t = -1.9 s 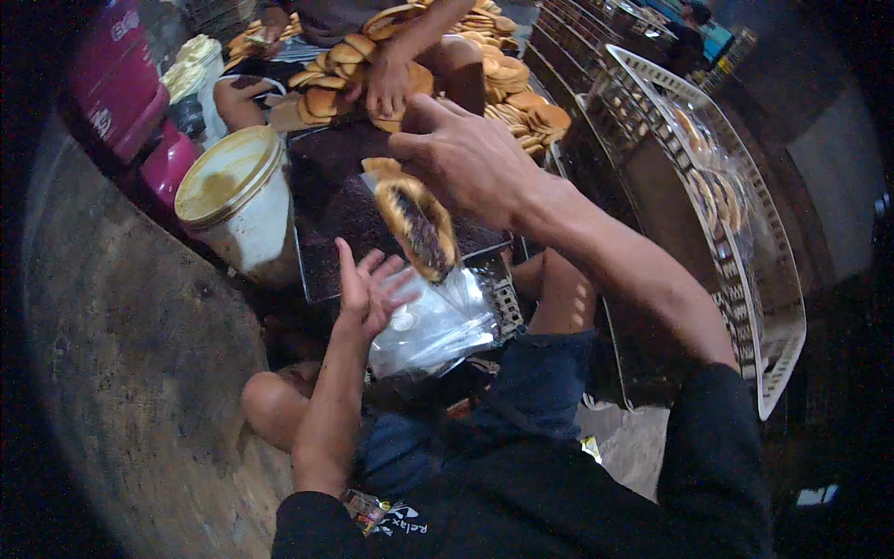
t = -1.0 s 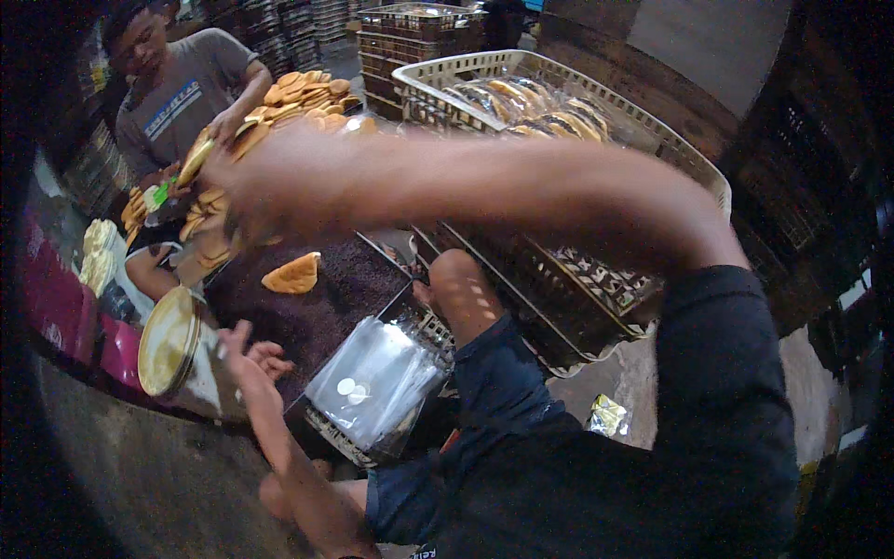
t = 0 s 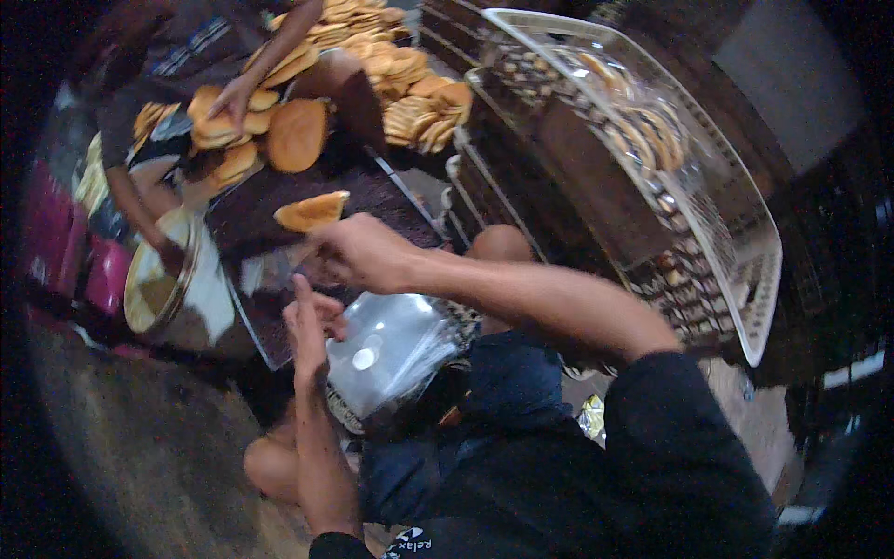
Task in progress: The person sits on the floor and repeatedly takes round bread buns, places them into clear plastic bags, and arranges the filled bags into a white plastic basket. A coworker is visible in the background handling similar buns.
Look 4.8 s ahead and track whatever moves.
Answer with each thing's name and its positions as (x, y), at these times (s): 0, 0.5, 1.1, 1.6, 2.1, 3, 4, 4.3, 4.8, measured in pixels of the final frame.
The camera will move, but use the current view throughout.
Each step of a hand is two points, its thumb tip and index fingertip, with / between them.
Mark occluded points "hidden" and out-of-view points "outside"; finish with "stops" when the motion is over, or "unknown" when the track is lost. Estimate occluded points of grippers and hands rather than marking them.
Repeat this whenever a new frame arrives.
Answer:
folded bread bun: (311, 211) (311, 211) (300, 216) (342, 206) (382, 205) (290, 260) (374, 256) (364, 250) (392, 206)
clear plastic bag: (279, 268) (326, 209) (225, 248) (193, 251) (252, 250) (218, 286) (251, 287) (249, 284) (278, 260)
left hand: (307, 282)/(337, 301) (305, 265)/(332, 267) (170, 269)/(185, 268) (155, 300)/(187, 292) (171, 281)/(203, 293) (209, 279)/(224, 277) (217, 299)/(228, 298) (217, 302)/(234, 293) (253, 288)/(259, 261)
right hand: (328, 266)/(326, 258) (357, 237)/(359, 243) (315, 218)/(315, 202) (359, 234)/(360, 213) (408, 164)/(397, 154) (320, 218)/(313, 198) (396, 231)/(394, 198) (395, 218)/(390, 189) (402, 220)/(407, 208)

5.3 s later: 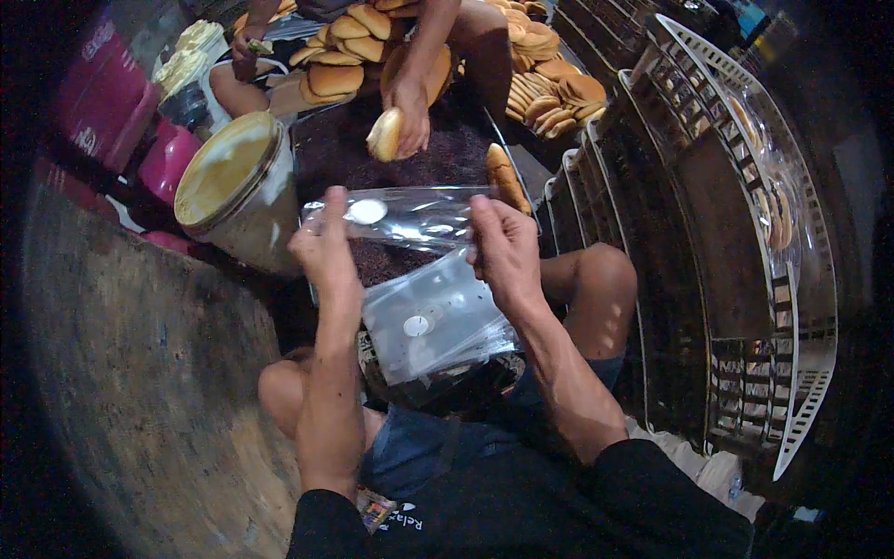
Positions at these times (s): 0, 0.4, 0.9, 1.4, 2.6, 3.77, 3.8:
clear plastic bag: (405, 217) (298, 212) (227, 186) (258, 188) (306, 197) (333, 197) (327, 197)
bread bun with chocolate sprinkles: hidden (373, 145) (352, 147) (375, 126) (420, 160) (335, 191) (327, 191)
left hand: (323, 197)/(331, 203) (251, 201)/(281, 204) (233, 218)/(238, 240) (190, 235)/(216, 217) (202, 212)/(236, 198) (289, 218)/(329, 189) (290, 221)/(329, 192)
right hand: (462, 217)/(462, 224) (461, 211)/(468, 230) (354, 141)/(361, 117) (370, 149)/(375, 140) (464, 140)/(465, 128) (405, 218)/(415, 168) (399, 222)/(409, 173)

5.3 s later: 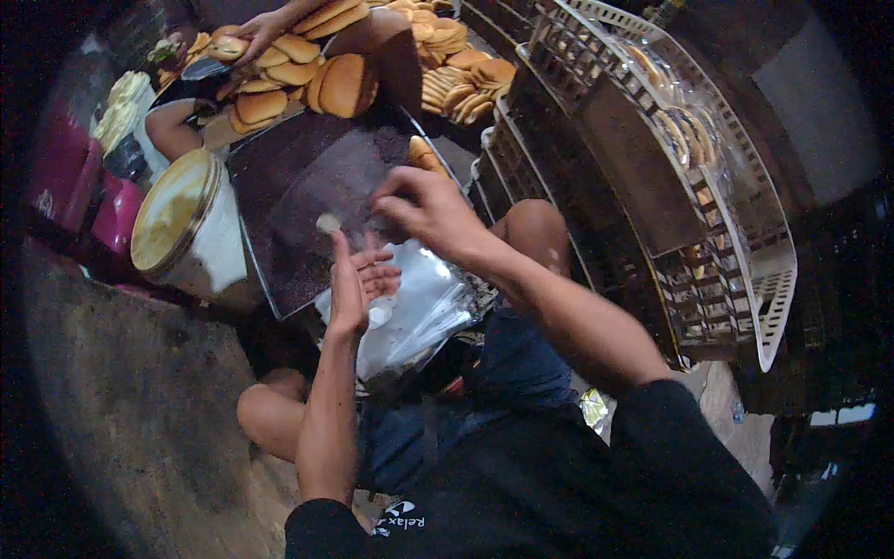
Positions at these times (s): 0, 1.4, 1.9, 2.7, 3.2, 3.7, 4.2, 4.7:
clear plastic bag: (335, 196) (150, 330) (166, 330) (306, 194) (287, 208) (747, 92) hidden hidden
bread bun with chocolate sprinkles: hidden (277, 170) (297, 163) (352, 176) (286, 201) (751, 94) hidden hidden
left hand: (355, 234)/(377, 253) (167, 281)/(186, 293) (161, 288)/(182, 288) (234, 226)/(251, 206) (253, 231)/(279, 207) (380, 277)/(358, 293) (409, 294)/(393, 312) (309, 230)/(364, 235)
right hand: (387, 205)/(384, 198) (280, 178)/(273, 149) (316, 179)/(323, 155) (387, 139)/(393, 122) (314, 234)/(302, 169) (737, 138)/(753, 83) (667, 120)/(683, 96) (404, 199)/(405, 200)

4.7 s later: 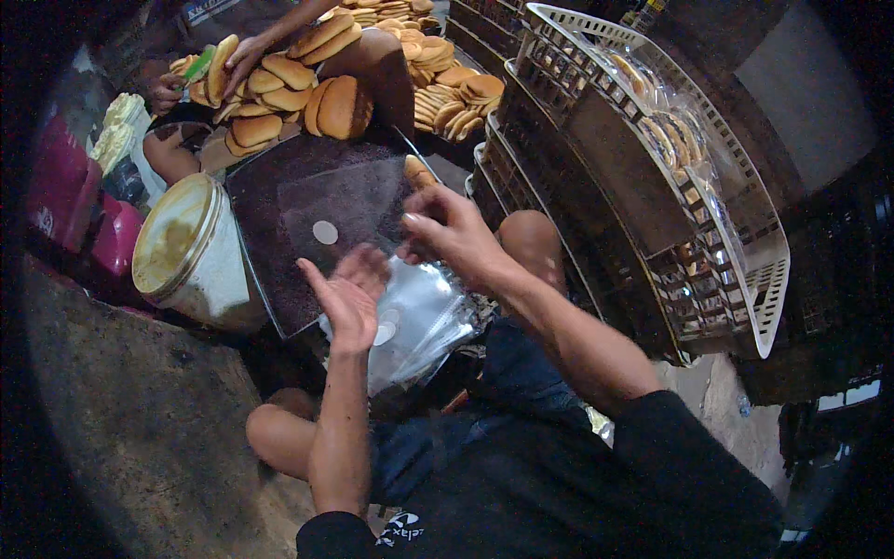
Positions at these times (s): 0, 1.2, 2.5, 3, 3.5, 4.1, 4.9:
folded bread bun: (419, 173) (404, 205) hidden hidden hidden hidden hidden
clear plastic bag: (342, 212) (332, 236) hidden hidden hidden hidden hidden
bread bun with chocolate sprinkles: hidden hidden (342, 180) (342, 180) (324, 184) (353, 187) (310, 218)
clear plastic bag: hidden hidden hidden (310, 215) (261, 228) (266, 216) (308, 211)
left hand: (313, 248)/(366, 251) (263, 243)/(273, 233) (423, 310)/(400, 319) (343, 248)/(380, 275) (191, 269)/(205, 269) (200, 280)/(211, 265) (275, 248)/(290, 231)
right hand: (406, 215)/(407, 216) (452, 176)/(438, 176) (735, 180)/(730, 168) (379, 217)/(381, 212) (324, 189)/(322, 165) (367, 202)/(366, 176) (348, 214)/(352, 174)

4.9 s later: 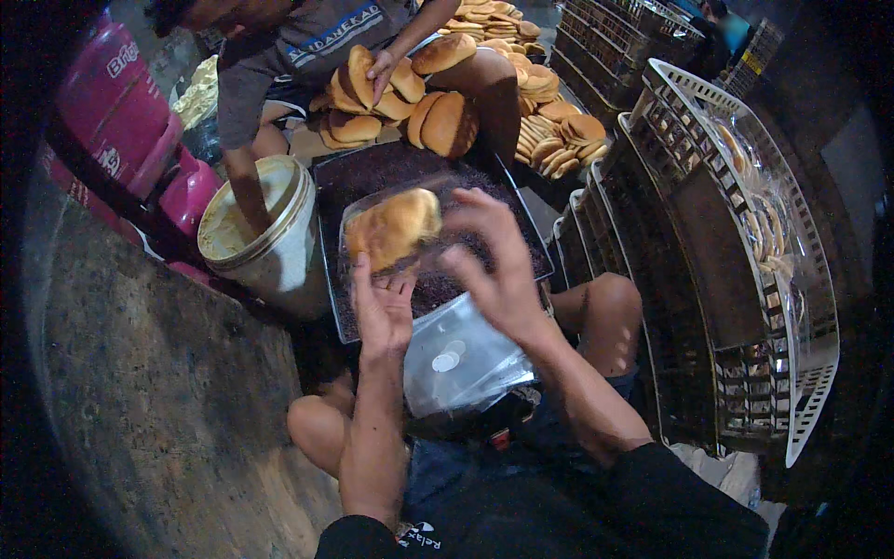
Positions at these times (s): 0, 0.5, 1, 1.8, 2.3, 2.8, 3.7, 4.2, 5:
bread bun with chocolate sprinkles: (393, 229) (428, 114) (794, 285) hidden hidden hidden hidden hidden hidden
clear plastic bag: (398, 231) (434, 123) (799, 286) hidden hidden hidden hidden hidden hidden
clear plastic bag: hidden hidden hidden (364, 238) (437, 262) (373, 259) (385, 273) (395, 262) (374, 281)
bread bun with chocolate sprinkles: hidden hidden hidden hidden hidden (427, 194) (422, 197) (470, 225) (370, 270)
left hand: (355, 258)/(373, 241) (360, 250)/(380, 270) (466, 347)/(441, 352) (391, 275)/(417, 291) (358, 245)/(368, 255) (290, 277)/(312, 263) (317, 297)/(332, 288) (312, 284)/(327, 273) (357, 274)/(360, 269)
right hand: (443, 247)/(453, 206) (471, 121)/(480, 89) (801, 280)/(809, 266) (404, 269)/(400, 257) (502, 249)/(495, 261) (427, 264)/(430, 252) (444, 211)/(449, 182) (493, 191)/(503, 160) (399, 296)/(392, 237)

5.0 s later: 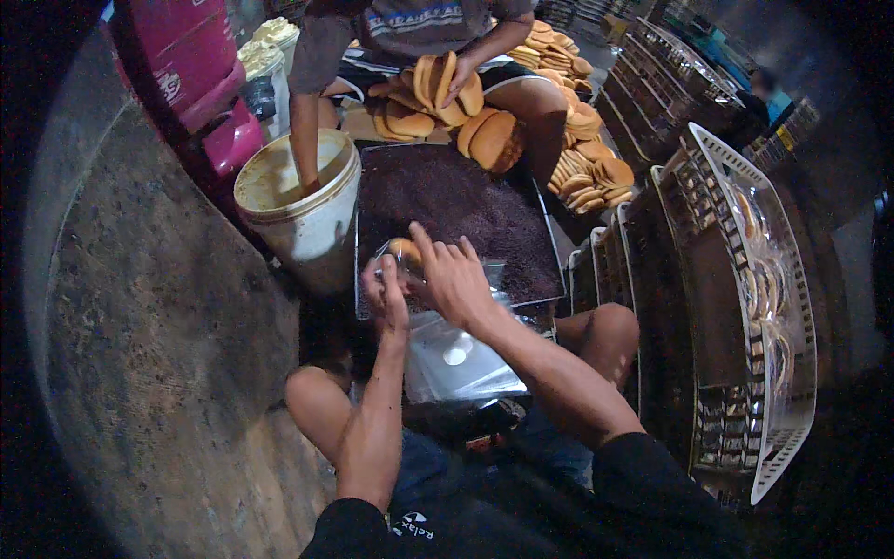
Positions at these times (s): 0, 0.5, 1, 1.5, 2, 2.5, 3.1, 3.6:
clear plastic bag: (405, 268) (839, 313) (778, 355) (778, 355) (778, 355) (778, 355) hidden hidden
bread bun with chocolate sprinkles: (405, 257) (840, 321) (778, 350) (778, 350) (778, 350) (778, 350) hidden hidden
clear plastic bag: hidden hidden hidden (454, 266) (500, 220) (468, 252) (312, 212) (355, 239)
bread bun with chocolate sprinkles: hidden hidden hidden hidden hidden hidden (466, 192) (433, 187)
left hand: (393, 258)/(394, 255) (479, 342)/(445, 336) (456, 340)/(433, 344) (455, 285)/(437, 307) (432, 222)/(442, 228) (394, 221)/(386, 218) (280, 213)/(281, 221) (284, 210)/(297, 224)
right hand: (429, 285)/(436, 231) (836, 312)/(852, 271) (793, 245)/(795, 231) (480, 260)/(484, 252) (555, 262)/(543, 260) (541, 240)/(534, 252) (504, 252)/(505, 256) (440, 195)/(438, 173)

